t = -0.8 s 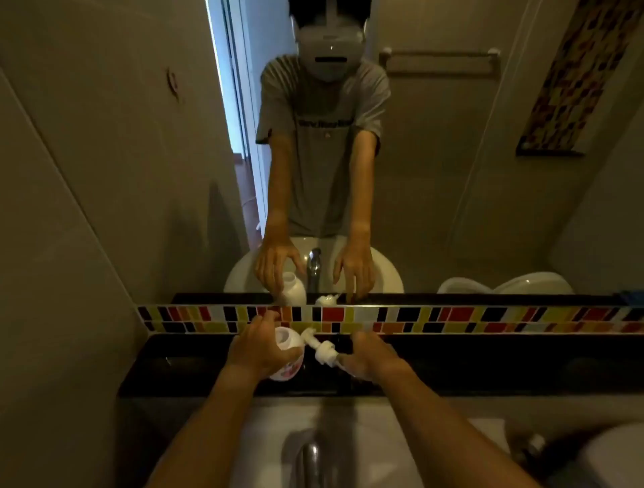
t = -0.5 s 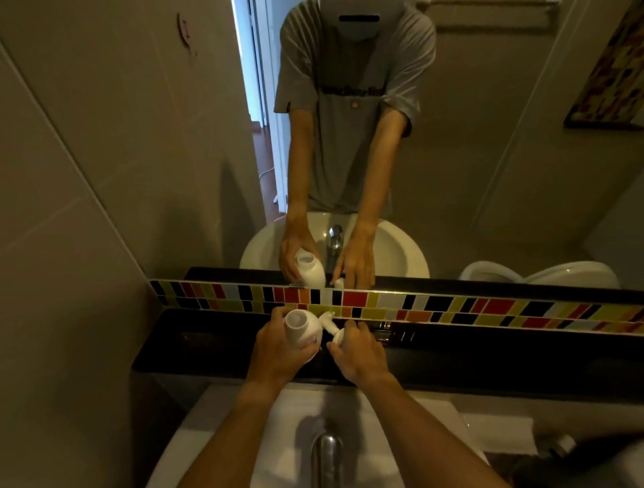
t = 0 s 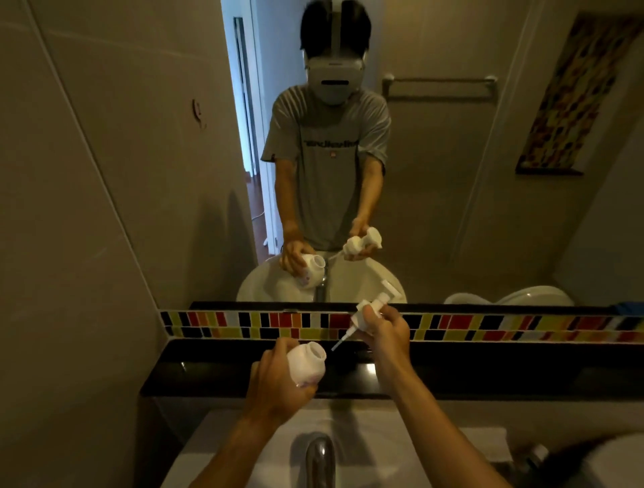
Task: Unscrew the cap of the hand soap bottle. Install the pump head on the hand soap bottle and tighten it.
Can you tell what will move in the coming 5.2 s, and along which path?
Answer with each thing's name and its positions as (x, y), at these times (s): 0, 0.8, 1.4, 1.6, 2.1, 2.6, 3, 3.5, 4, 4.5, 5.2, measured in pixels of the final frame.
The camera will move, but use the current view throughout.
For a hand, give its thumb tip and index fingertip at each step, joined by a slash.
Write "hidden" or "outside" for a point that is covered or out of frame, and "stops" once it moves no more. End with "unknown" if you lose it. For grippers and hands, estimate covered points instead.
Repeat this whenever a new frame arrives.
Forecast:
white hand soap bottle with pink label: (304, 366) (342, 384) (342, 401) (342, 392) (331, 380) (332, 381) (338, 375) (336, 365) (327, 378) (332, 383) (336, 387)
white soap pump head: (368, 311) (369, 328) (365, 333) (365, 328) (356, 328) (356, 319) (361, 317) (360, 309) (349, 317) (355, 322) (351, 323)
left hand: (322, 387)/(300, 349) (370, 390)/(343, 343) (362, 399)/(347, 362) (367, 389)/(346, 353) (358, 386)/(333, 341) (341, 370)/(332, 340) (369, 371)/(333, 333) (364, 364)/(333, 320) (349, 375)/(324, 332) (354, 379)/(333, 339) (359, 376)/(332, 344)
right hand: (362, 309)/(363, 304) (363, 328)/(362, 335) (353, 348)/(345, 344) (349, 338)/(346, 337) (333, 335)/(341, 331) (339, 327)/(330, 329) (344, 315)/(342, 325) (346, 308)/(339, 317) (338, 334)/(331, 326) (341, 339)/(335, 329) (349, 328)/(336, 332)

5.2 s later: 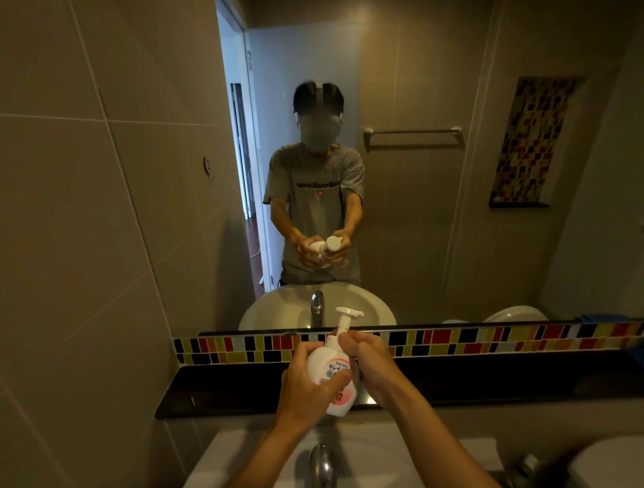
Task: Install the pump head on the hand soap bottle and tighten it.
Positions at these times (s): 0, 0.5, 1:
left hand: (350, 369)/(327, 346) (336, 358)/(335, 353) (342, 362)/(334, 350)
right hand: (340, 333)/(330, 337) (367, 302)/(337, 310) (360, 304)/(338, 313)

